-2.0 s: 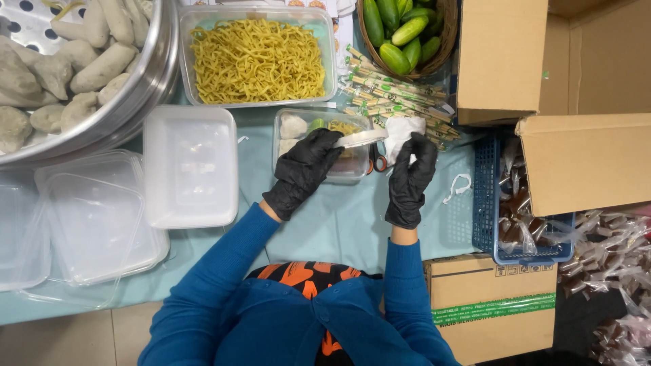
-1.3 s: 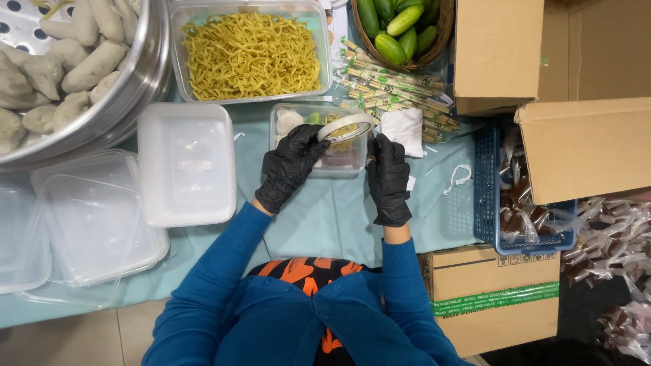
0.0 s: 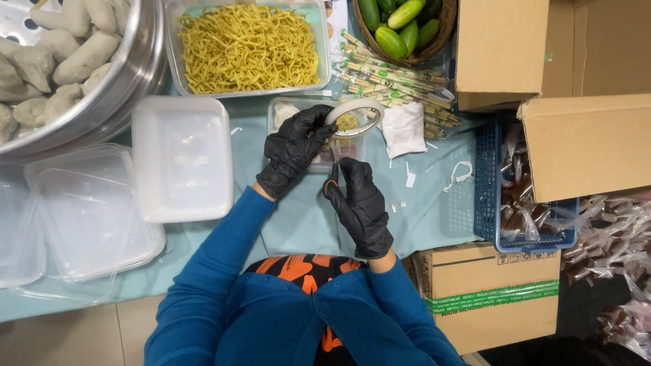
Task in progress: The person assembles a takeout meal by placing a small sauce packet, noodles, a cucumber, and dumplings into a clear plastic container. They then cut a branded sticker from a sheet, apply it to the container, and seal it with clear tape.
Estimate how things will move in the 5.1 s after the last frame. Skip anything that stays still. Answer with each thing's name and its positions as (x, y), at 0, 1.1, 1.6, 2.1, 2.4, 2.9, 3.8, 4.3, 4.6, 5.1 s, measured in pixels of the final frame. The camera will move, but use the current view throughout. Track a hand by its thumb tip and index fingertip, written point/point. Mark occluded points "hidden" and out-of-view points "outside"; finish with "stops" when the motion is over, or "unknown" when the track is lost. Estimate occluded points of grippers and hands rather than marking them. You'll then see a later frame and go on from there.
roll of clear tape: (354, 117) (350, 113) (349, 113) (340, 102) (339, 101) (339, 100) (309, 104) (337, 135) (334, 140) (330, 146)
black and orange scissors: (335, 170) (336, 165) (339, 166) (354, 161) (329, 168) (338, 165) (375, 177) (401, 164) stops
left hand: (335, 132)/(328, 113) (329, 124)/(321, 112) (331, 122)/(323, 112) (326, 114)/(320, 103) (323, 112)/(319, 103) (318, 113)/(314, 101) (301, 113)/(294, 107) (317, 140)/(309, 144) (318, 142)/(310, 148) (321, 144)/(313, 153)
right hand: (328, 186)/(343, 161) (335, 180)/(342, 159) (336, 180)/(345, 157) (350, 176)/(360, 152) (330, 186)/(336, 161) (334, 182)/(345, 161) (372, 187)/(382, 157) (349, 173)/(344, 147) (355, 167)/(346, 152) (345, 168)/(346, 160)

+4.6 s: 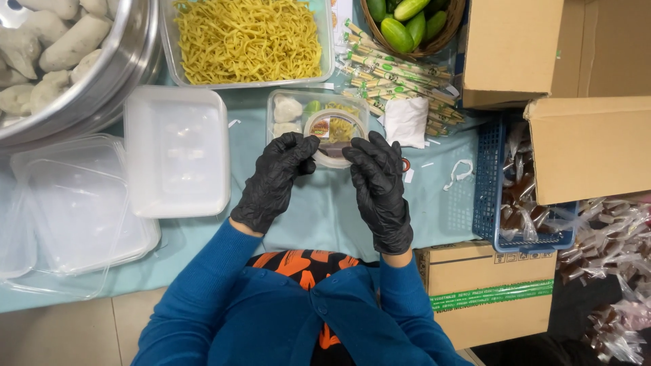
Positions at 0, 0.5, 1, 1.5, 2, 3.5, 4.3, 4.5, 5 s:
left hand: (318, 140)/(310, 146) (321, 142)/(313, 151) (328, 141)/(321, 145) (331, 138)/(326, 136) (334, 142)/(327, 136) (332, 145)/(322, 136) (340, 153)/(333, 152) (338, 146)/(329, 146) (333, 144)/(324, 140)
right hand: (356, 167)/(347, 152) (346, 168)/(347, 160) (337, 167)/(355, 150) (355, 156)/(372, 149) (358, 155)/(369, 152) (351, 158)/(368, 148) (374, 154)/(374, 157) (375, 152)/(374, 155) (358, 156)/(367, 151)

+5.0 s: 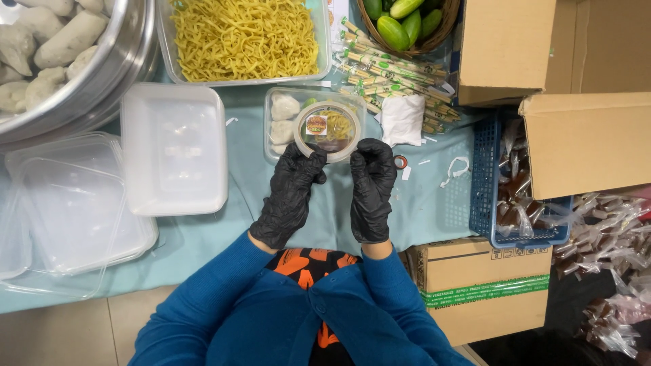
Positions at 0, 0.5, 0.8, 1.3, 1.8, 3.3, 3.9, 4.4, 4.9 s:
roll of clear tape: (327, 131) (333, 135) (334, 138) (333, 136) (323, 132) (395, 161) stops
left hand: (330, 141)/(321, 137) (338, 152)/(327, 148) (333, 154)/(324, 152) (334, 155)/(324, 153) (328, 144)/(319, 144) (311, 151)/(313, 121) (308, 149)/(310, 122) (304, 148)/(307, 123) (303, 148)/(305, 123)
right hand: (355, 153)/(364, 148) (360, 151)/(363, 152) (359, 153)/(359, 157) (367, 157)/(363, 165) (376, 158)/(371, 165) (354, 152)/(354, 127) (366, 133)/(376, 111) (397, 49)/(407, 27) outside

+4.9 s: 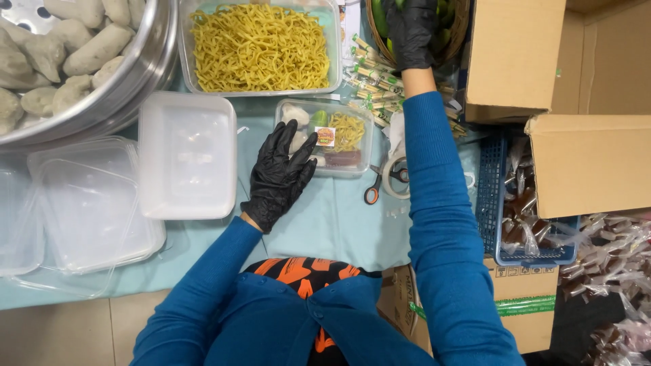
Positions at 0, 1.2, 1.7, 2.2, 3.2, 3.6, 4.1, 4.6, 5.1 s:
small green cucumber: hidden (319, 117) (320, 115) outside hidden hidden hidden hidden hidden
small green cucumber: (396, 52) (396, 52) (396, 52) (396, 52) (396, 52) (372, 55) outside hidden hidden
right hand: outside (332, 123)/(329, 108) (327, 125)/(332, 100) (414, 21)/outside (397, 104)/(395, 88) (358, 76)/(372, 48) outside (445, 79)/(457, 68) (420, 92)/(426, 86)

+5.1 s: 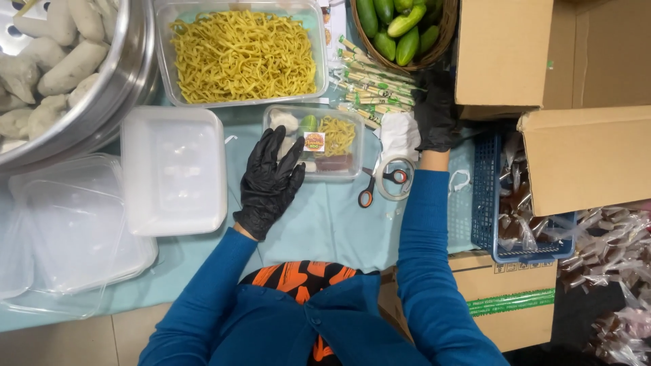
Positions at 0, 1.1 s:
left hand: (301, 165)/(305, 140) (268, 131)/(257, 107)
right hand: (411, 89)/(417, 83) (347, 124)/(340, 115)

